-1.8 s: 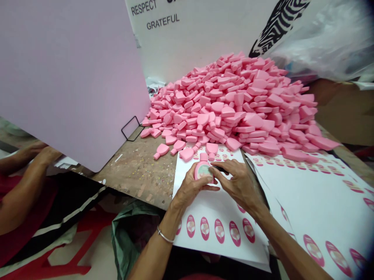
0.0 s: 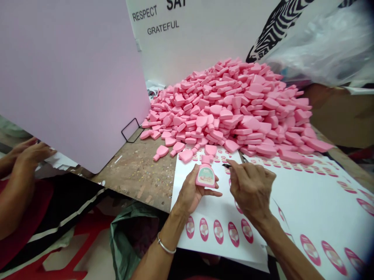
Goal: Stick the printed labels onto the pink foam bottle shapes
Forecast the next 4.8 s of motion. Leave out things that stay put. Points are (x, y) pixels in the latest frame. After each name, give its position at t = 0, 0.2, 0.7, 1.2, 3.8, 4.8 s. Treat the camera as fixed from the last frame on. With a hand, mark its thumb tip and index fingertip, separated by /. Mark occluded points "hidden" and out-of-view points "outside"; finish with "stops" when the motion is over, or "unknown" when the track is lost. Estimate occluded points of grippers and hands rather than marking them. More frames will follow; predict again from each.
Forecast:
pink foam bottle shape: (206, 173) (206, 174) (200, 198) hidden hidden hidden
pink foam bottle shape: (211, 150) (211, 150) (211, 150) (207, 155) (196, 171) (220, 202)
black tweezers: (227, 166) (224, 171) (216, 179) (216, 159) outside (238, 203)
white printed label sheet: (214, 205) (214, 205) (214, 205) (214, 205) (369, 234) (335, 210)
round green printed label: (206, 177) (206, 178) (201, 200) hidden hidden hidden
left hand: (198, 164)/(215, 172) (198, 164)/(214, 172) (207, 204)/(207, 195) (166, 225)/(169, 210) (200, 168)/(197, 169) (221, 198)/(221, 198)
right hand: (229, 170)/(225, 160) (222, 173)/(219, 162) (207, 178)/(205, 175) (213, 163)/(216, 163) (363, 215)/(364, 227) (231, 201)/(235, 202)

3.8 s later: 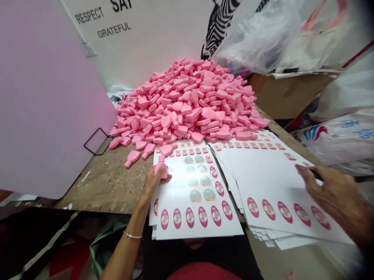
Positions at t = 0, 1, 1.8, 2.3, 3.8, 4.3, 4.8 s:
pink foam bottle shape: (161, 169) (179, 191) (174, 188) (174, 187) hidden hidden hidden
pink foam bottle shape: (168, 149) (168, 149) (168, 149) (168, 149) (168, 152) (179, 194) (196, 187)
black tweezers: (312, 169) (203, 187) (201, 184) (198, 185) (171, 146) (207, 169) (215, 181)
white printed label sheet: (278, 183) (251, 172) stops
round green printed label: (196, 196) hidden (184, 188) (180, 189) hidden hidden hidden
left hand: (166, 165)/(166, 166) (184, 187)/(187, 187) (167, 178)/(183, 179) (167, 179)/(179, 178) unknown
right hand: (280, 169)/(285, 178) (197, 187)/(201, 187) (190, 183)/(189, 180) (186, 183)/(186, 180) (173, 149)/(169, 149) (201, 176)/(195, 167) (213, 180)/(214, 182)

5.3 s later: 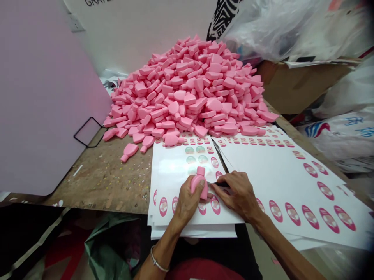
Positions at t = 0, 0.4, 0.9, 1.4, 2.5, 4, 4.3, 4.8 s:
pink foam bottle shape: (199, 184) (196, 186) (192, 185) (192, 185) hidden hidden hidden hidden
pink foam bottle shape: (172, 139) (172, 139) (172, 139) (172, 139) (165, 150) (179, 176) (184, 179) (182, 178)
black tweezers: (221, 184) (224, 184) (217, 184) (215, 184) (182, 149) (214, 167) (206, 175) (205, 175)
round green printed label: (206, 184) (203, 184) (197, 185) (197, 185) hidden hidden hidden hidden
round green printed label: (191, 173) (191, 173) (191, 173) (191, 173) (191, 173) (196, 168) (187, 178) (185, 179)
left hand: (205, 179)/(205, 180) (186, 173)/(201, 177) (182, 172)/(200, 175) (191, 177)/(200, 177) (127, 242)/(130, 226) (174, 167)/(184, 171) (173, 169)/(190, 171) (172, 167)/(189, 169)
right hand: (214, 183)/(218, 183) (211, 180)/(209, 174) (203, 181)/(200, 177) (202, 181)/(201, 176) (177, 153)/(178, 154) (202, 164)/(206, 166) (193, 173)/(191, 170) (192, 174)/(190, 171)

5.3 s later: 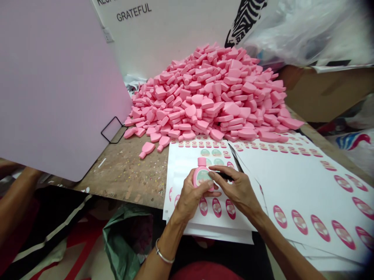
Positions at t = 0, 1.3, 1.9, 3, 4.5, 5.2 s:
pink foam bottle shape: (216, 135) (211, 163) (218, 178) (211, 182) (210, 184) (207, 204)
black tweezers: (223, 175) (223, 168) (238, 172) (231, 181) (232, 188) (221, 172)
round green printed label: (221, 176) (221, 176) (221, 176) (221, 176) (211, 186) (206, 208)
left hand: (212, 179)/(210, 171) (182, 217)/(186, 221) (224, 172)/(219, 177) (215, 176)/(214, 179) (197, 172)/(216, 177) (215, 214)/(214, 201)
right hand: (212, 173)/(210, 167) (208, 171)/(215, 162) (235, 170)/(234, 170) (226, 181)/(228, 181) (221, 185)/(218, 180) (210, 183)/(211, 166)

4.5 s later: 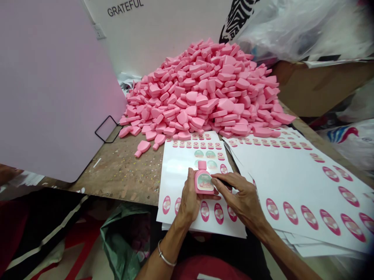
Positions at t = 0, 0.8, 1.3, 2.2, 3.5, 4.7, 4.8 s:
pink foam bottle shape: (203, 180) (198, 200) hidden hidden hidden hidden hidden
black tweezers: (225, 183) (214, 168) (238, 129) (224, 164) (222, 165) (221, 168) (229, 157)
round green printed label: (205, 182) (200, 202) hidden hidden hidden hidden hidden
round green printed label: (212, 165) (212, 165) (212, 165) (212, 165) hidden (204, 172) (205, 174)
left hand: (191, 168)/(209, 173) (206, 209)/(207, 196) (176, 187)/(181, 181) (211, 163)/(208, 165) (206, 162)/(205, 165) (211, 170)/(211, 166) (215, 175)/(213, 170)
right hand: (214, 181)/(211, 176) (203, 179)/(205, 163) (234, 132)/(236, 131) (220, 163)/(220, 165) (216, 163)/(222, 164) (213, 166)/(210, 162) (215, 164)/(215, 153)

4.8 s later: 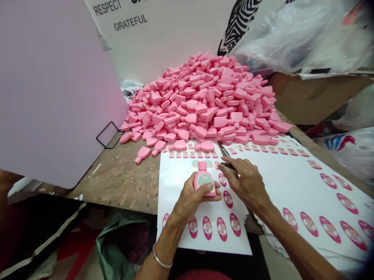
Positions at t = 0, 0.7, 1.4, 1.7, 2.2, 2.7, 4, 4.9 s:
pink foam bottle shape: (206, 146) (195, 150) (188, 177) (190, 178) (187, 178) (189, 179) hidden hidden
black tweezers: (228, 166) (207, 152) (207, 170) (209, 171) (215, 166) (210, 176) (220, 132) (217, 159)
round green printed label: (198, 173) (198, 173) (198, 173) (198, 173) (200, 169) (191, 180) hidden hidden
left hand: (215, 183)/(213, 178) (166, 220)/(166, 210) (194, 174)/(192, 174) (194, 174)/(194, 174) (182, 169)/(191, 173) (180, 169)/(196, 172) unknown
right hand: (215, 172)/(215, 161) (197, 158)/(200, 161) (206, 169)/(206, 171) (204, 170)/(206, 171) (205, 166)/(206, 166) (197, 175)/(195, 172) (215, 137)/(214, 135) (215, 159)/(215, 161)

